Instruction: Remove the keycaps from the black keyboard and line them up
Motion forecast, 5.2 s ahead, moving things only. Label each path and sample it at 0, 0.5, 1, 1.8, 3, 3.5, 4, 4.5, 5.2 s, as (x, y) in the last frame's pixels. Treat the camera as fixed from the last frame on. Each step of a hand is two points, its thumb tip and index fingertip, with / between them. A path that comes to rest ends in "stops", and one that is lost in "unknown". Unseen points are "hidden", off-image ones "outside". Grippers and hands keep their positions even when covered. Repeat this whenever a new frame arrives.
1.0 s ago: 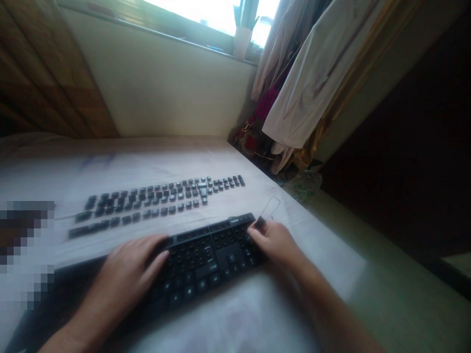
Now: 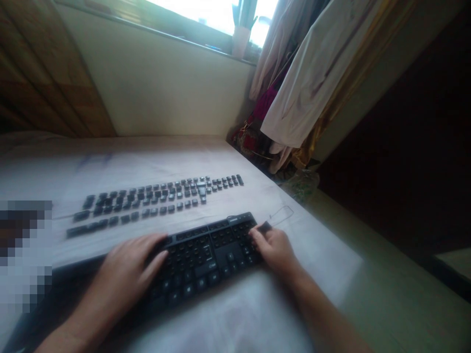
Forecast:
wire keycap puller with black handle: (268, 225) (270, 222) (237, 247) (208, 268) (218, 202) (264, 197) (276, 216) (270, 226) (275, 221)
small black keycap: hidden (244, 233) (202, 255) (192, 260) (210, 195) stops
left hand: (166, 252)/(166, 238) (165, 252)/(166, 237) (193, 263)/(191, 264) (191, 266)/(193, 278) (174, 251)/(181, 256) (158, 247)/(159, 236) (149, 245)/(151, 244) stops
right hand: (252, 229)/(251, 239) (246, 224)/(243, 234) (213, 250)/(208, 258) (200, 270)/(194, 275) (214, 202)/(209, 198) (244, 192)/(241, 193) (258, 219)/(260, 223) (257, 230)/(255, 233) (262, 218)/(260, 231)

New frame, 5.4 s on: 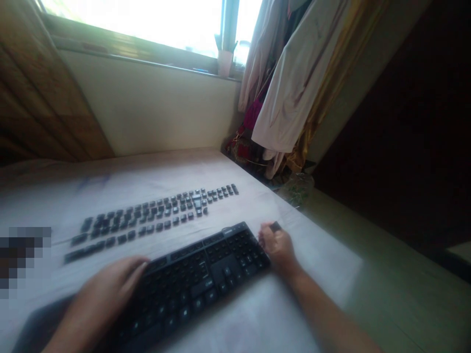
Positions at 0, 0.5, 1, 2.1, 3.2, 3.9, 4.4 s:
wire keycap puller with black handle: (277, 226) (238, 233) (204, 263) (221, 210) (221, 214) (220, 213) (217, 218)
small black keycap: (261, 238) (216, 246) (181, 270) (213, 208) (211, 210) stops
left hand: (144, 266)/(149, 266) (170, 270)/(174, 270) (182, 272)/(184, 284) (144, 255)/(152, 261) (138, 254)/(147, 258) (135, 256)/(142, 255) (132, 255)/(141, 255)
right hand: (264, 221)/(260, 236) (218, 238)/(219, 251) (182, 264)/(183, 275) (215, 208)/(212, 207) (216, 210)/(209, 210) (218, 212)/(208, 211) (217, 216)/(206, 215)

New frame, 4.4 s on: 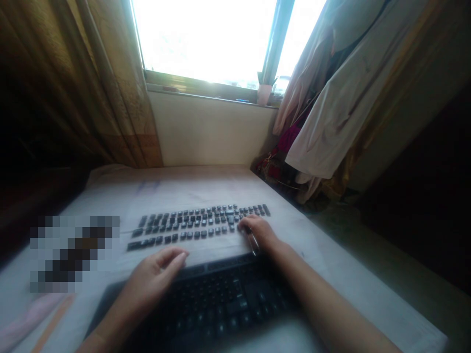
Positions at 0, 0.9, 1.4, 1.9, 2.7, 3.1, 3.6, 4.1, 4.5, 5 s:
black keyboard: (204, 302) (204, 302) (212, 295) (214, 285) (232, 293) stops
wire keycap puller with black handle: (250, 235) (282, 245) (287, 250) (278, 244) (182, 315) (167, 316) (149, 327) (130, 339) (153, 306) (161, 300)
wide black keycap: hidden hidden hidden hidden (125, 338) (125, 338) (125, 338) (125, 338) (127, 334) (144, 306)
right hand: (251, 234)/(240, 231) (271, 235)/(268, 235) (277, 249)/(273, 244) (265, 235)/(262, 235) (151, 318)/(151, 308) (148, 329)/(136, 322) (132, 336)/(127, 332) (122, 339)/(111, 343) (134, 326)/(124, 326) (145, 307)/(138, 303)

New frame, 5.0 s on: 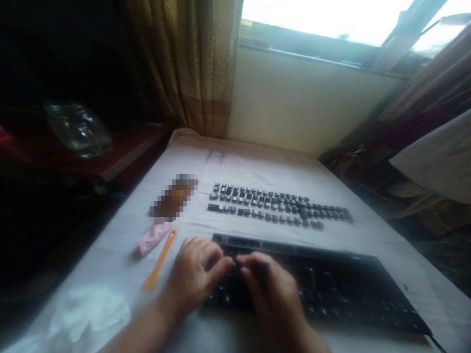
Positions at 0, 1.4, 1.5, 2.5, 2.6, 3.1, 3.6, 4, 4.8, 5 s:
wire keycap puller with black handle: (268, 270) (293, 268) (290, 272) (261, 289) (261, 285) (269, 282) (278, 273) (295, 265) (291, 272) (293, 270)
wide black keycap: (233, 262) (210, 214) stops
small black keycap: hidden hidden hidden hidden hidden (238, 282) (240, 275) (255, 259) (223, 213) (223, 213)
left hand: (229, 255)/(219, 265) (207, 210)/(200, 221) (207, 210)/(200, 221) (229, 225)/(227, 231) (229, 224)/(227, 232) (229, 225)/(227, 233) (231, 226)/(229, 231) (264, 273)/(248, 259) (226, 214)/(227, 215) (224, 212)/(225, 215)
right hand: (250, 267)/(244, 262) (272, 268)/(269, 265) (269, 272)/(265, 267) (247, 285)/(243, 282) (247, 284)/(242, 282) (251, 283)/(245, 282) (256, 274)/(249, 274) (269, 265)/(264, 258) (276, 265)/(269, 259) (274, 265)/(272, 253)

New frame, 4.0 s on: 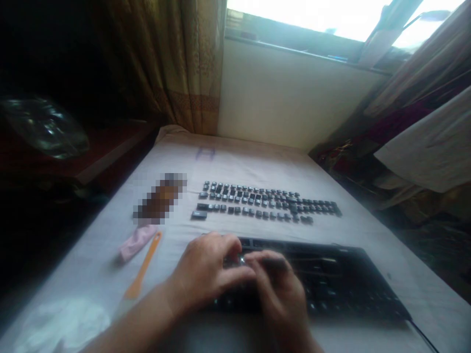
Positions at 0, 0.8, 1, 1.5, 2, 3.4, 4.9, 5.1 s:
wire keycap puller with black handle: (283, 265) (278, 272) (280, 270) (292, 260) (294, 262) (262, 283) (264, 278) (266, 277)
small black keycap: (242, 260) (211, 213) stops
small black keycap: hidden hidden hidden hidden hidden (237, 285) (219, 217) (217, 215)
left hand: (252, 273)/(237, 260) (215, 214)/(216, 215) (214, 212)/(215, 215) (205, 216)/(212, 213) (212, 218)/(213, 217) (208, 246)/(212, 236) (218, 219)/(222, 215) (218, 218)/(221, 215)
right hand: (257, 265)/(252, 259) (263, 265)/(256, 259) (262, 265)/(260, 253) (268, 257)/(266, 253) (270, 255)/(267, 254) (243, 284)/(240, 283) (247, 277)/(244, 272) (251, 276)/(248, 273)

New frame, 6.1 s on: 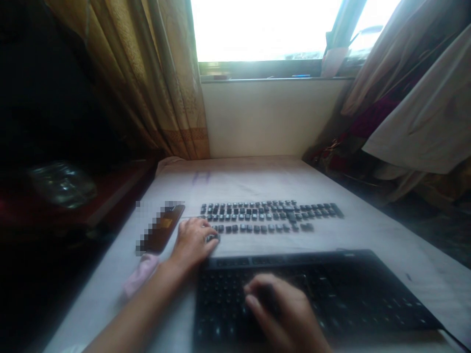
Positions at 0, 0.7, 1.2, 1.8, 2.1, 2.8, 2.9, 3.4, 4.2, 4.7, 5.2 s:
wire keycap puller with black handle: (270, 295) (277, 290) (265, 311) (274, 295) (269, 306) (253, 302) (252, 277) (237, 235) (263, 219) (300, 280) (289, 297)
small black keycap: hidden hidden (244, 311) (242, 296) (234, 303) (230, 297) (236, 275) (225, 238) stops
left hand: (215, 239)/(217, 236) (211, 268)/(216, 266) (215, 294)/(224, 289) (231, 314)/(232, 292) (228, 309)/(231, 300) (224, 306)/(225, 292) (219, 299)/(218, 275) (207, 282)/(213, 280) (202, 276)/(209, 272) (204, 272)/(207, 260) (205, 271)/(209, 259)
right hand: (254, 296)/(250, 292) (254, 300)/(253, 296) (251, 310)/(249, 309) (253, 298)/(250, 294) (249, 304)/(243, 301) (238, 305)/(234, 299) (240, 279)/(235, 275) (230, 239)/(228, 235) (247, 217)/(246, 232) (274, 278)/(273, 292) (267, 296)/(264, 303)

